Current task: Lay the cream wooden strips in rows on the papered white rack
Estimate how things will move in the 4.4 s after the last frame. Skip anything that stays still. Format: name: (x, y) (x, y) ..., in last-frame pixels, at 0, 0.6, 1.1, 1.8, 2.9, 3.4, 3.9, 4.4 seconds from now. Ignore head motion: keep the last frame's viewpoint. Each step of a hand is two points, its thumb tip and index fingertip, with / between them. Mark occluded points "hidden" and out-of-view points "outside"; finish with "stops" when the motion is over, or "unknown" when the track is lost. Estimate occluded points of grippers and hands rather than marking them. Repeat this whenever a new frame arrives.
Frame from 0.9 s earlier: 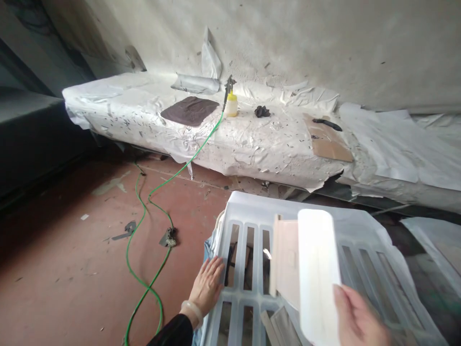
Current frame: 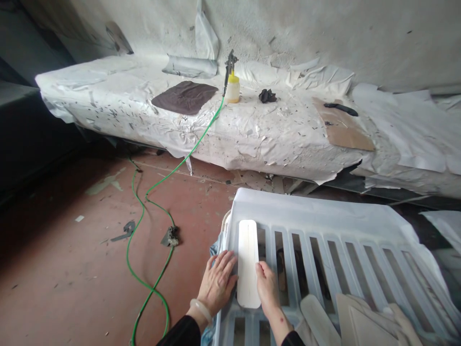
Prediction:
cream rounded strip with beige flap: (249, 263) (243, 252) (244, 261) stops
cream rounded strip with beige flap: hidden hidden hidden outside hidden (282, 289) (265, 266) hidden
left hand: (234, 276)/(239, 260) (235, 272)/(245, 253) (243, 284)/(247, 255) (260, 293)/(262, 265) (256, 270)/(262, 256) (256, 267)/(261, 255) (260, 265)/(263, 251) (258, 264)/(263, 251)
right hand: (258, 263)/(254, 271) (257, 266)/(251, 271) (279, 301)/(282, 313) outside unknown

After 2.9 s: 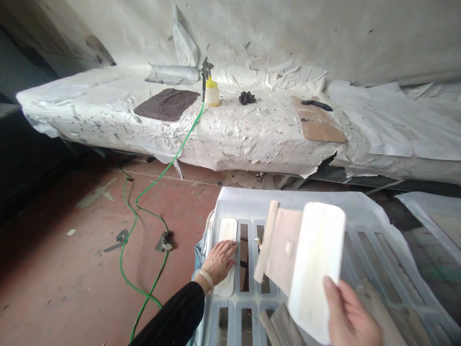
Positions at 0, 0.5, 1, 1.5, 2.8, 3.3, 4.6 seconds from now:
cream rounded strip with beige flap: hidden (258, 275) (246, 257) hidden (246, 255) stops
cream rounded strip with beige flap: hidden hidden hidden hidden (308, 334) (289, 269) (268, 257)
left hand: (233, 260)/(238, 246) (233, 257)/(238, 246) (237, 255)/(240, 242) (236, 255)/(241, 242) (255, 277)/(258, 252) (253, 272)/(257, 250) (267, 271)/(270, 250)

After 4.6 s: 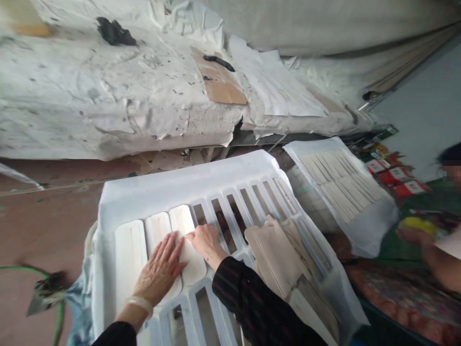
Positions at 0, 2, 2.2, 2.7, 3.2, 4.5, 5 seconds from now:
cream rounded strip with beige flap: hidden hidden (217, 239) (209, 234) stops
cream rounded strip with beige flap: hidden hidden hidden hidden hidden (278, 240) (257, 218)
left hand: (183, 263)/(182, 241) (191, 249)/(197, 236) (192, 249)/(197, 236) (197, 246)/(197, 234) (203, 245)/(204, 228) (216, 247)/(213, 228) (215, 244)/(215, 229)

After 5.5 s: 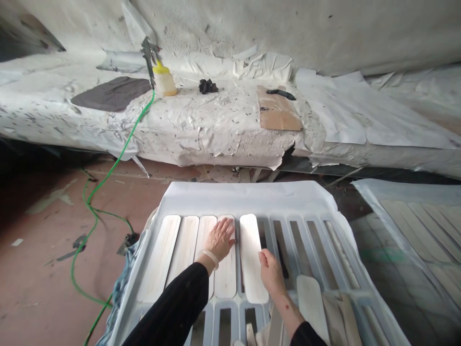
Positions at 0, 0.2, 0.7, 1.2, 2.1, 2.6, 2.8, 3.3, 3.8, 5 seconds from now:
cream rounded strip with beige flap: (313, 309) (313, 309) (313, 309) (313, 309) (320, 306) (318, 308) (318, 308) (318, 308) (318, 308) (292, 260)
left hand: (233, 239)/(235, 228) (236, 239)/(236, 228) (236, 238)/(237, 226) (251, 258)/(253, 240) (253, 271)/(252, 244) (246, 269)/(250, 244) (245, 269)/(249, 245) (244, 269)/(247, 244) (254, 272)/(255, 248) (253, 274)/(254, 248)
right hand: (261, 252)/(261, 262) (258, 250)/(258, 259) (256, 249)/(253, 257) (275, 259)/(277, 269) (324, 311)/(325, 308) (261, 294)/(263, 276) (258, 284)/(262, 282) (256, 273)/(258, 276) (282, 283)/(278, 285) (304, 269)/(307, 285)

